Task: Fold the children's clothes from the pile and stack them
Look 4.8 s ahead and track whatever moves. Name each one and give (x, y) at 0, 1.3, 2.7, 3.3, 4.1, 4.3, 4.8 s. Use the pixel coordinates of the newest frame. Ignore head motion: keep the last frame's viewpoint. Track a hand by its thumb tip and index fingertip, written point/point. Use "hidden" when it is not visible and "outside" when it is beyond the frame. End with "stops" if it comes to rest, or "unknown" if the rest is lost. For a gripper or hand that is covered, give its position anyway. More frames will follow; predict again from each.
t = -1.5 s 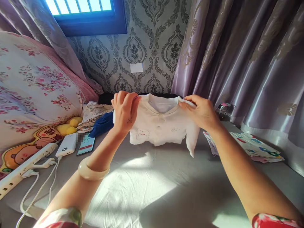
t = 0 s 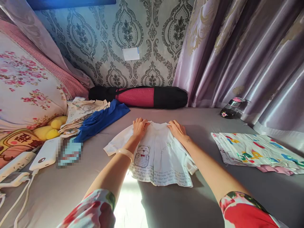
white long-sleeved baby shirt: (159, 153) (161, 151) (154, 147) (153, 145) (155, 148) stops
left hand: (149, 123)/(148, 123) (158, 133)/(157, 127) (180, 139)/(176, 130) (191, 142)/(179, 129) (187, 163)/(185, 153) stops
right hand: (168, 126)/(168, 126) (188, 135)/(187, 135) (209, 139)/(204, 130) (216, 144)/(210, 135) (188, 130)/(186, 130) (186, 130)/(185, 131) (175, 126)/(172, 126)

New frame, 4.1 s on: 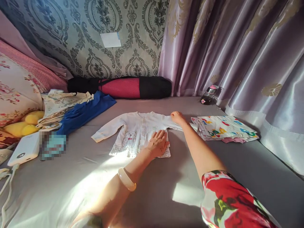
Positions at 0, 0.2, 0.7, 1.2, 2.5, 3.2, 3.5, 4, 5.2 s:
left hand: (169, 142)/(168, 135) (168, 142)/(167, 134) (168, 142)/(166, 135) (162, 142)/(157, 132) (156, 139)/(154, 133) (113, 132)/(117, 130) (97, 131)/(94, 132) (101, 128)/(99, 129) (123, 123)/(126, 119)
right hand: (172, 116)/(170, 116) (170, 117)/(170, 117) (160, 113)/(157, 114) (153, 112)/(153, 112) (155, 120)/(157, 116) (126, 119)/(130, 115) (127, 119)/(130, 114) (126, 119)/(128, 114) (126, 120)/(127, 115)

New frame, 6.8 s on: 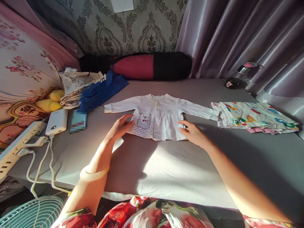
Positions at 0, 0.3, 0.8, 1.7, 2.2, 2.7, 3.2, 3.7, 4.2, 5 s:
left hand: (135, 122)/(134, 118) (133, 124)/(134, 123) (148, 123)/(152, 119) (155, 143)/(156, 141) (154, 136)/(153, 141) (154, 130)/(153, 134) (158, 136)/(160, 126) (160, 137)/(160, 125) (159, 137)/(155, 120) (163, 126)/(163, 124)
right hand: (180, 129)/(177, 124) (182, 130)/(179, 127) (168, 119)/(165, 112) (160, 149)/(161, 143) (161, 129)/(166, 136) (160, 127)/(157, 130) (162, 130)/(160, 120) (157, 115)/(157, 114) (154, 116)/(154, 110) (172, 125)/(172, 116)

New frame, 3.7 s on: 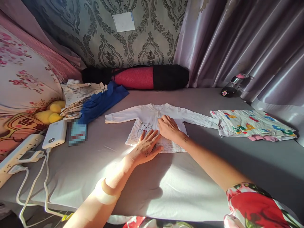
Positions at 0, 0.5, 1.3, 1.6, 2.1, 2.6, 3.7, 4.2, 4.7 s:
white long-sleeved baby shirt: (157, 127) (156, 127) (160, 126) (161, 127) (157, 127) (158, 127) (163, 129) (157, 129) (160, 130)
left hand: (163, 148)/(162, 135) (162, 148)/(156, 130) (165, 136)/(165, 134) (172, 124)/(171, 123) (178, 118)/(177, 113) (178, 119)/(177, 111) (167, 114)/(167, 107) (151, 117)/(153, 113) (149, 119)/(154, 112)
right hand: (159, 125)/(158, 124) (155, 126)/(155, 119) (173, 135)/(173, 125) (183, 127)/(177, 123) (213, 122)/(210, 119) (208, 116)/(209, 117) (179, 96)/(179, 97) (164, 102)/(162, 105) (155, 118)/(153, 116)

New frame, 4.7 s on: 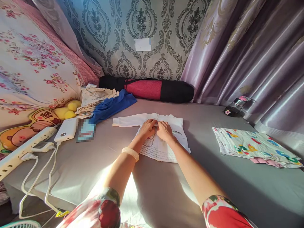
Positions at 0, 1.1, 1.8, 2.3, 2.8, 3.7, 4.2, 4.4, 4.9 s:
left hand: (152, 127)/(157, 121) (154, 126)/(156, 123) (154, 125)/(156, 122) (154, 125)/(156, 122) (158, 126)/(159, 121) (157, 126)/(157, 121) (153, 125)/(155, 121) (151, 125)/(154, 118) (151, 125)/(152, 116)
right hand: (158, 127)/(156, 125) (182, 119)/(181, 117) (183, 118)/(183, 118) (182, 120)/(183, 119) (171, 123)/(176, 118) unknown

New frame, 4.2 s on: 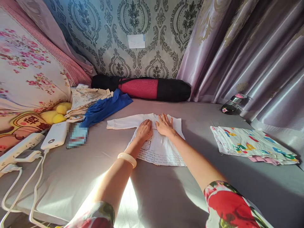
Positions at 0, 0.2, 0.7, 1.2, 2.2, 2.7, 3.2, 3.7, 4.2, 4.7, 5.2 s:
left hand: (150, 126)/(152, 122) (148, 126)/(150, 118) (148, 126)/(149, 117) (146, 123)/(145, 114) (123, 121)/(122, 115) (113, 122)/(106, 123) unknown
right hand: (157, 121)/(159, 115) (153, 122)/(154, 117) (153, 122)/(154, 117) (148, 119)/(149, 115) (144, 120)/(142, 118) (141, 121)/(141, 118) (140, 122)/(141, 119) (137, 120)/(140, 117) (163, 118)/(159, 118) (169, 114)/(161, 117) (164, 118)/(164, 118)

